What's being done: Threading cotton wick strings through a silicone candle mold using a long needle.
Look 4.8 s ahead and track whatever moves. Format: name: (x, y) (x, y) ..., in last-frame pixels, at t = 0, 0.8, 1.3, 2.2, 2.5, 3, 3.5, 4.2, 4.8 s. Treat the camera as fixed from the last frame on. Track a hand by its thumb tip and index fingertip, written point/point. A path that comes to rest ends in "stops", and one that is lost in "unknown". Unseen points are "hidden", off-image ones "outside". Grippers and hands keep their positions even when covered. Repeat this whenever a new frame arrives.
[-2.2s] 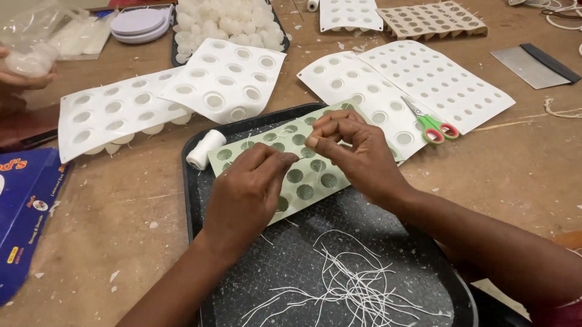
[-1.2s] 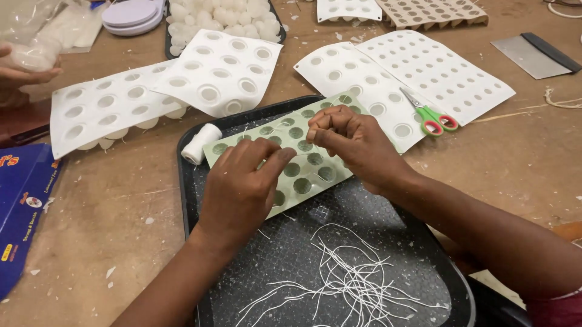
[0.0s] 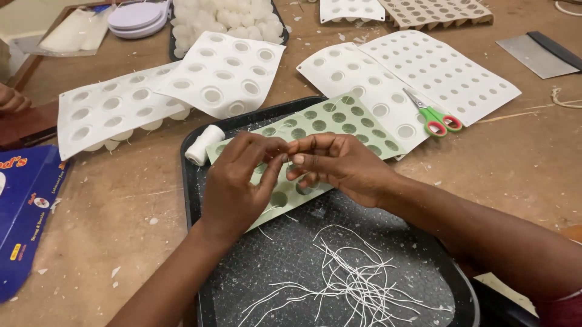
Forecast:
thin white wick string: (293, 167) (303, 174) (302, 175) (296, 154) (295, 150) (295, 150) (296, 157) (293, 153) (295, 152)
right hand: (301, 159)/(289, 153) (303, 158)/(291, 149) (301, 163)/(291, 153) (300, 163)/(295, 161) (297, 163)/(293, 160) (299, 148)/(296, 146) (295, 153)/(297, 145) stops

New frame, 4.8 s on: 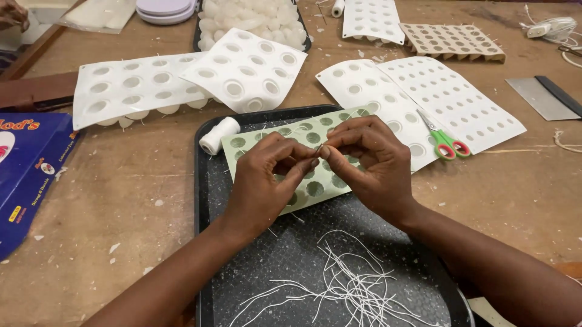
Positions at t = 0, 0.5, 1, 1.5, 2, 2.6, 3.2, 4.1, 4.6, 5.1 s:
long metal needle: (316, 155) (316, 156) (315, 156) (315, 160) (313, 158) (300, 146) (307, 159) (287, 160) stops
thin white wick string: (322, 153) (321, 153) (319, 155) (320, 167) (318, 156) (315, 161) (317, 164) (313, 158) (311, 155) (311, 154)
left hand: (313, 166)/(316, 157) (312, 166)/(317, 155) (312, 163)/(314, 154) (313, 166)/(314, 157) (311, 167)/(313, 159) (305, 156)/(314, 137) (307, 167)/(312, 157) (307, 157)/(307, 154) (308, 161)/(309, 150) (306, 160)/(304, 152)
right hand: (326, 154)/(327, 144) (326, 153)/(327, 145) (325, 156)/(322, 142) (323, 159)/(320, 147) (325, 157)/(317, 141) (319, 163)/(327, 126) (317, 174)/(318, 134) (316, 163)/(312, 161) stops

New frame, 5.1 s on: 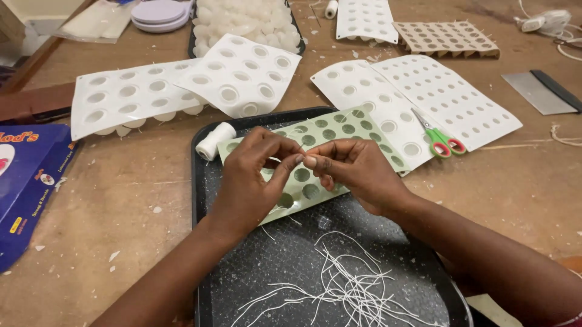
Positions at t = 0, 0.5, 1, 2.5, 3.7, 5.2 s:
long metal needle: (280, 160) (279, 159) (292, 152) (304, 159) (305, 160) (269, 134)
thin white wick string: (305, 155) (304, 155) (309, 152) (310, 157) (309, 157) (354, 123)
left hand: (300, 162)/(298, 154) (297, 156)/(294, 149) (296, 150)/(294, 140) (304, 165)/(305, 160) (304, 165)/(304, 162) (256, 125)/(263, 125)
right hand: (312, 164)/(305, 160) (314, 155)/(307, 155) (315, 154)/(310, 154) (313, 158)/(319, 154) (312, 158)/(316, 153) (362, 109)/(357, 108)

